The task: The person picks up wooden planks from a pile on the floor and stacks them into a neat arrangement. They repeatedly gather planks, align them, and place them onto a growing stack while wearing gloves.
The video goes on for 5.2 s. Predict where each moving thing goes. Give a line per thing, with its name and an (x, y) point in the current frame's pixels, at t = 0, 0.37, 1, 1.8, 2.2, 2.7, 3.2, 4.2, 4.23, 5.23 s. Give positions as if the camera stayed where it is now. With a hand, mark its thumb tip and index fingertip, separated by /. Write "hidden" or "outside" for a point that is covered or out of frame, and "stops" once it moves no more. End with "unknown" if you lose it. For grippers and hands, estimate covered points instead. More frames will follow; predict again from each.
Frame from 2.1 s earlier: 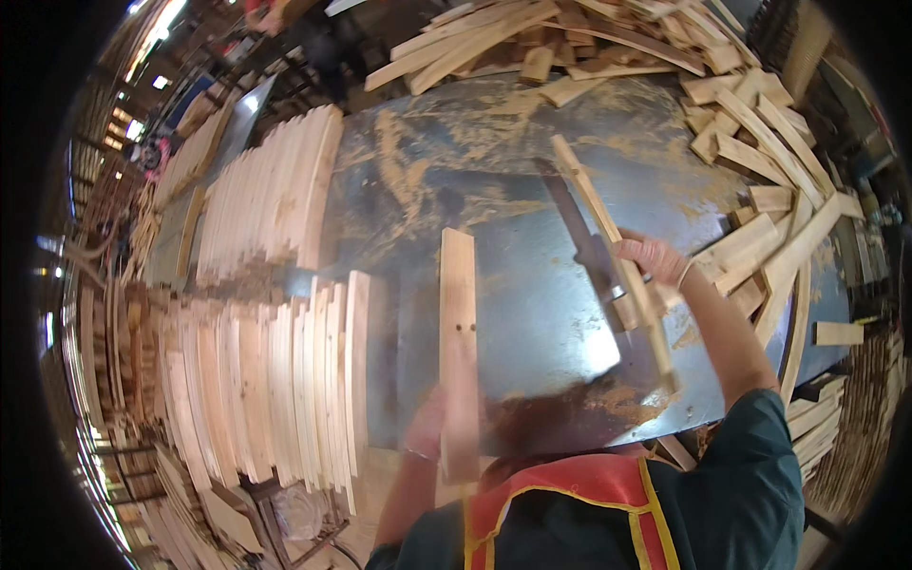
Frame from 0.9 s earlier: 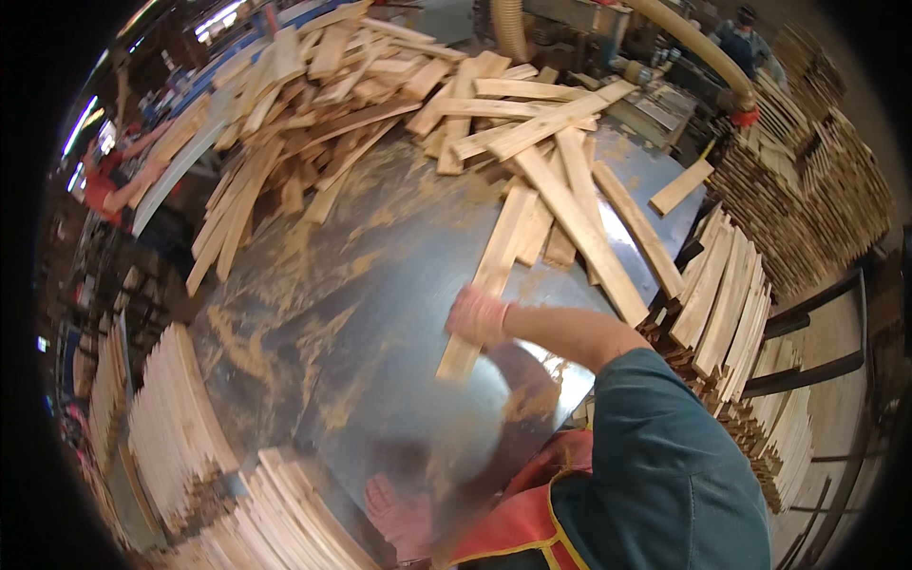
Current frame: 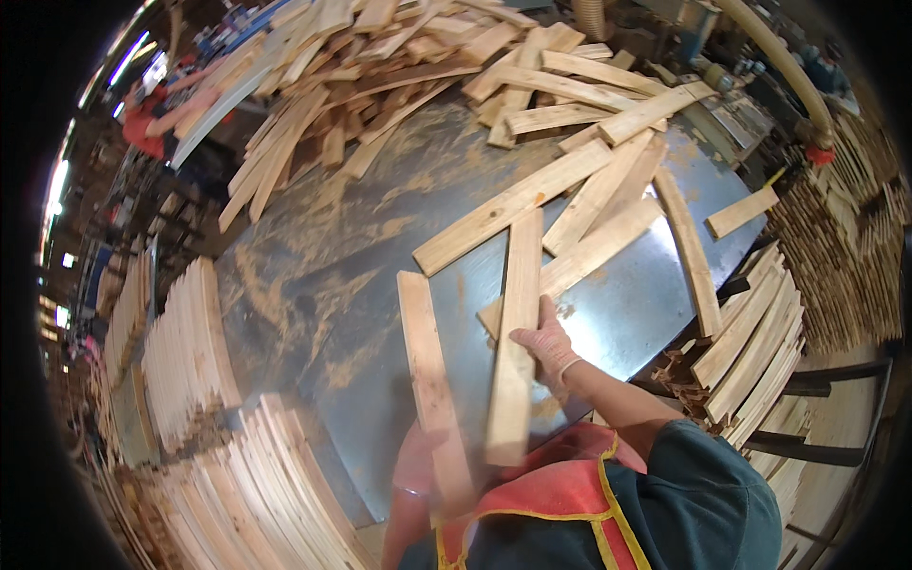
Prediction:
pale wooden plank: (432, 388) (386, 430) (298, 474) hidden hidden hidden hidden hidden hidden hidden
pale wooden plank: (514, 335) (406, 427) (322, 475) hidden hidden hidden hidden hidden hidden hidden
pale wooden plank: (577, 266) (577, 266) (545, 302) (481, 389) (389, 415) (333, 469) hidden hidden hidden hidden
wooden plank with orange knot: (513, 207) (513, 207) (513, 207) (513, 207) (513, 207) (513, 207) (513, 207) (349, 380) (348, 388) (455, 427)
pale wooden plank: hidden hidden (552, 198) (457, 252) (384, 372) (341, 466) hidden hidden hidden hidden
tan wooden plank: hidden hidden hidden hidden hidden hidden (564, 217) (461, 329) (459, 333) (467, 244)
left hand: (442, 433)/(446, 411) (409, 474)/(382, 455) (369, 477)/(331, 468) (441, 472)/(430, 466) (425, 512)/(413, 501) (376, 518)/(345, 511) (405, 440)/(360, 424) (389, 446)/(376, 421) (391, 454)/(381, 429) (467, 498)/(446, 468)
right hand: (514, 333)/(532, 300) (419, 454)/(419, 430) (507, 352)/(484, 331) (433, 294)/(408, 262) (355, 350)/(375, 336) (345, 418)/(342, 402) (481, 334)/(474, 310) (513, 298)/(478, 273) (516, 304)/(480, 281) (501, 236)/(480, 218)

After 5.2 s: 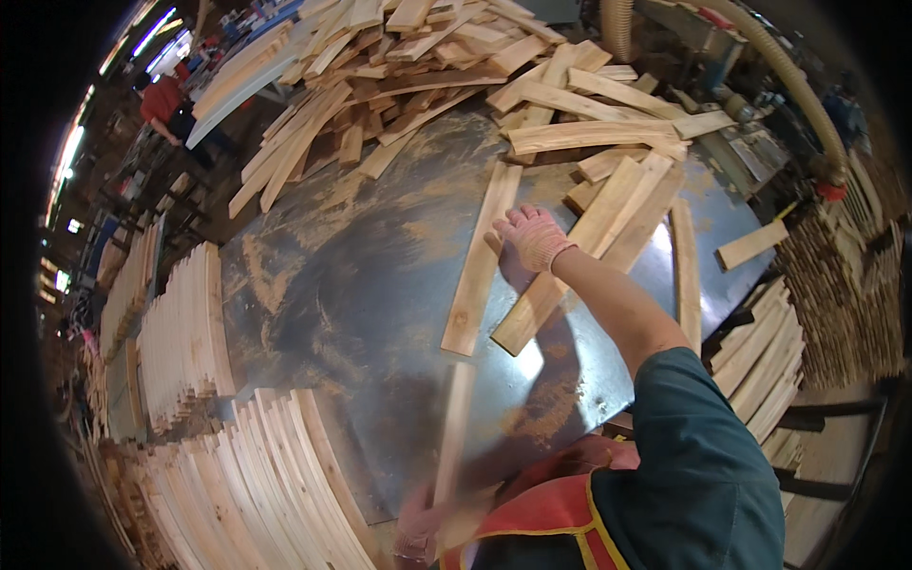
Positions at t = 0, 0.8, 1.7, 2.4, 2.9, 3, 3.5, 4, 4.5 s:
wooden plank with orange knot: (453, 439) (342, 489) hidden hidden hidden hidden hidden hidden hidden
tan wooden plank: (480, 256) (458, 387) (353, 456) hidden hidden hidden hidden hidden hidden
tan wooden plank: (591, 137) (591, 137) (591, 137) (591, 137) (591, 137) (591, 137) (591, 137) (591, 137) (453, 197)
pale wooden plank: (570, 254) (574, 256) (581, 212) (581, 212) (530, 241) (536, 270) (379, 433) (364, 469) hidden
pale wooden plank: hidden hidden (610, 234) (530, 282) (468, 344) (425, 382) (357, 450) (348, 473) hidden
tan wooden plank: hidden hidden hidden hidden hidden hidden (593, 208) (565, 228) (494, 332)
left hand: (457, 510)/(438, 478) (458, 475)/(421, 450) (398, 515)/(361, 500) (495, 412)/(457, 375) (466, 436)/(446, 418) (451, 459)/(451, 450) (434, 524)/(398, 512) (429, 495)/(390, 478) (500, 421)/(469, 398)
right hand: (515, 251)/(495, 232) (552, 313)/(526, 278) (339, 462)/(355, 446) (509, 323)/(479, 311) (556, 254)/(537, 217) (525, 279)/(517, 249) (393, 474)/(390, 454) (552, 280)/(526, 257) (491, 238)/(476, 203)

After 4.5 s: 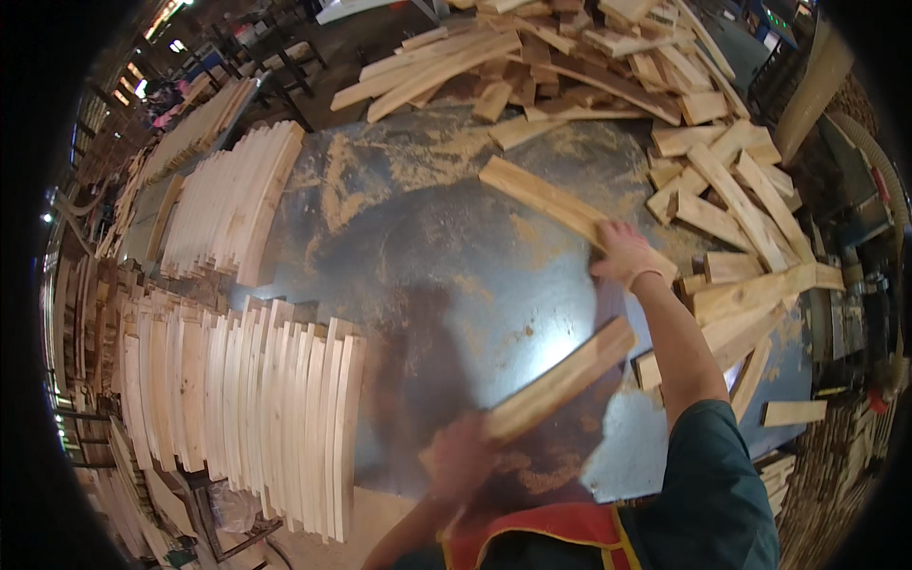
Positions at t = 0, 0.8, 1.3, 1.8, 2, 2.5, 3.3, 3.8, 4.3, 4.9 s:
tan wooden plank: (573, 214) (511, 395) outside hidden hidden hidden hidden hidden hidden hidden
tan wooden plank: (549, 388) (348, 423) (350, 427) hidden hidden hidden hidden hidden hidden hidden
yellowish wooden plank: hidden hidden (782, 355) (782, 355) (712, 323) (530, 394) (364, 449) (364, 449) hidden hidden
tan wooden plank: (750, 378) (750, 378) (750, 378) (733, 422) (722, 416) (703, 422) (387, 437) (395, 439) hidden hidden
pale wooden plank: hidden hidden hidden hidden hidden hidden hidden hidden (295, 443) (170, 395)
left hand: (500, 454)/(483, 419) (359, 489)/(334, 475) (430, 487)/(412, 456) (583, 418)/(598, 373) (602, 363)/(595, 315) (502, 451)/(496, 412) (323, 531)/(316, 528) (321, 526)/(335, 512) (294, 510)/(302, 481) (195, 454)/(186, 434)
right hand: (589, 277)/(592, 233) (499, 462)/(512, 420) (616, 366)/(609, 322) (734, 382)/(742, 381) (730, 408)/(752, 401) (709, 425)/(717, 399) (388, 442)/(391, 427) (521, 282)/(530, 246) (397, 424)/(398, 386) (369, 433)/(396, 395)

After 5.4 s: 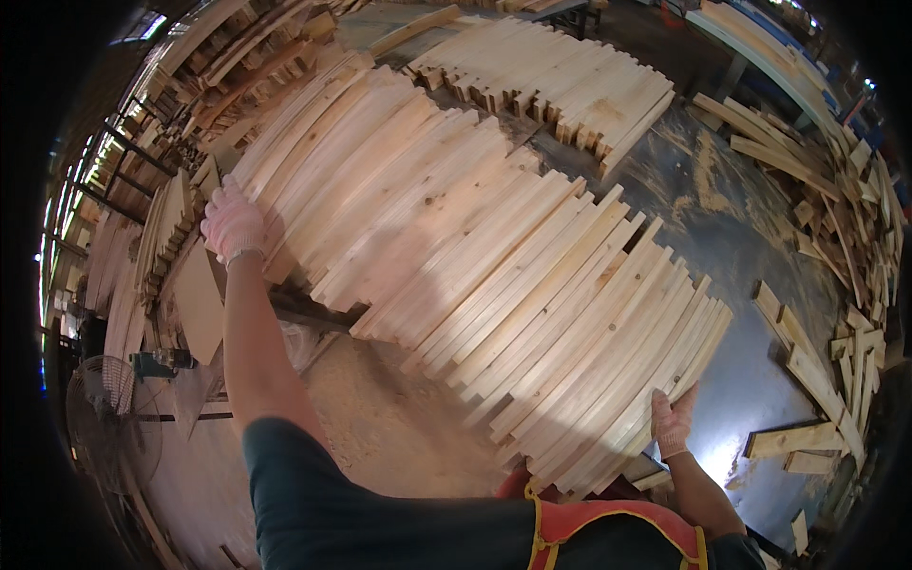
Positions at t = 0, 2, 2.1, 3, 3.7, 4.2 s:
bundle of wooden planks: (584, 356) (765, 246) (699, 340) (608, 342) (607, 355) (607, 355)
yellowish wooden plank: hidden hidden hidden hidden (814, 330) (777, 274)
left hand: (260, 200)/(236, 180) (719, 308)/(691, 242) (677, 346)/(661, 290) (632, 410)/(628, 359) (654, 443)/(663, 400) (664, 395)/(654, 377)
right hand: (659, 391)/(695, 373) (790, 356)/(806, 330) (739, 402)/(757, 375) (672, 407)/(675, 400) (691, 391)/(685, 370) (769, 293)/(786, 263)

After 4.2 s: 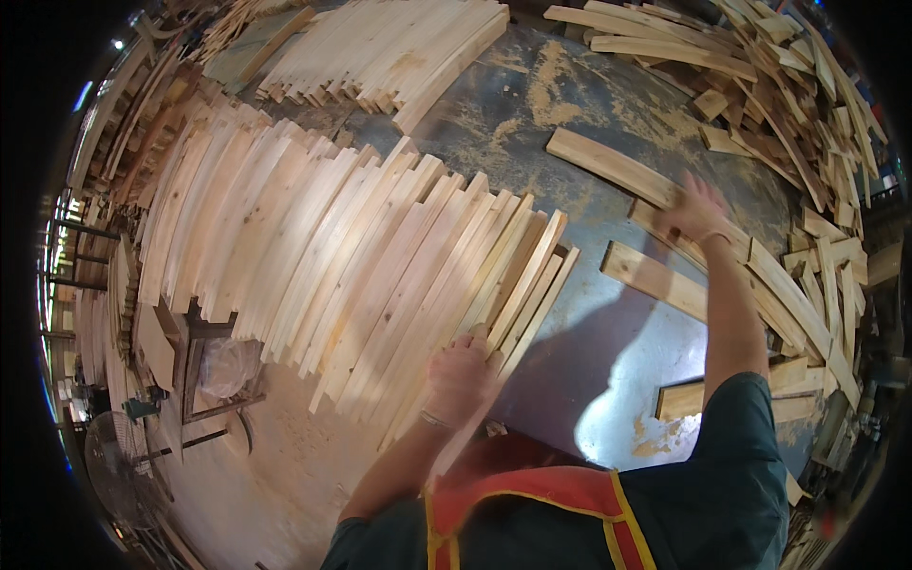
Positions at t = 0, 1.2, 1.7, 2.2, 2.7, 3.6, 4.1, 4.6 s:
bundle of wooden planks: (449, 306) (449, 306) (449, 306) (449, 306) (449, 306) (449, 306) (462, 313) (488, 316)
yellowish wooden plank: (644, 182) (347, 299) (347, 299) (347, 299) (346, 304) (172, 224) hidden hidden
yellow-edged wooden plank: hidden (464, 325) (477, 297) (451, 265) (332, 300) (170, 231) hidden hidden
left hand: (496, 354)/(480, 335) (462, 409)/(459, 384) (471, 323)/(457, 307) (464, 306)/(460, 277) (335, 337)/(313, 295) (204, 267)/(184, 253) (334, 370)/(352, 372) (411, 387)/(399, 334)
right hand: (658, 209)/(680, 167) (569, 200)/(574, 187) (551, 166)/(545, 150) (513, 303)/(497, 277) (524, 347)/(562, 313) (498, 377)/(545, 349) (499, 372)/(549, 340) (553, 336)/(567, 339)

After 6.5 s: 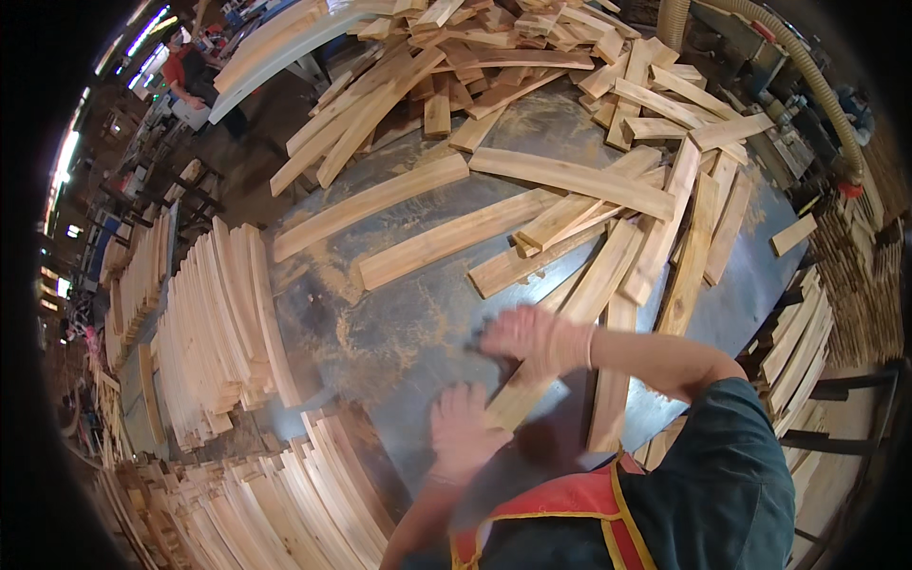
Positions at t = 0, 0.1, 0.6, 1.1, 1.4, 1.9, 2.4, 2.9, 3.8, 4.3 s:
knotty wooden plank: (567, 325) (556, 341) (478, 389) (388, 483) (362, 500) hidden hidden hidden hidden hidden
pale wooden plank: (573, 181) (573, 181) (522, 272) (401, 487) (378, 495) hidden hidden hidden hidden hidden
knotty wooden plank: hidden (552, 317) (552, 317) (552, 317) (552, 317) (532, 375) (478, 426) (412, 506) (399, 526) hidden
pale wooden plank: hidden hidden hidden outside outside outside (369, 426) (410, 515) (412, 519) hidden
pale wooden plank: hidden hidden hidden hidden hidden (660, 186) (660, 186) (660, 186) (470, 367) (409, 484)
pale wooden plank: hidden hidden hidden (653, 270) (653, 270) (653, 270) (653, 270) (653, 270) (528, 376) (419, 478)
left hand: (500, 433)/(476, 392) (513, 445)/(492, 403) (490, 517)/(474, 482) (480, 561)/(446, 538) (448, 548)/(406, 536) (513, 469)/(477, 438) (476, 491)/(443, 474) (482, 559)/(448, 551) (529, 458)/(481, 432) (483, 535)/(439, 529)
right hand: (516, 377)/(496, 350) (535, 249)/(538, 215) (558, 313)/(548, 296) (410, 506)/(409, 465) (430, 483)/(414, 459) (512, 398)/(482, 383) (463, 359)/(441, 311) (447, 530)/(449, 491) (516, 365)/(516, 343) (447, 511)/(438, 475)

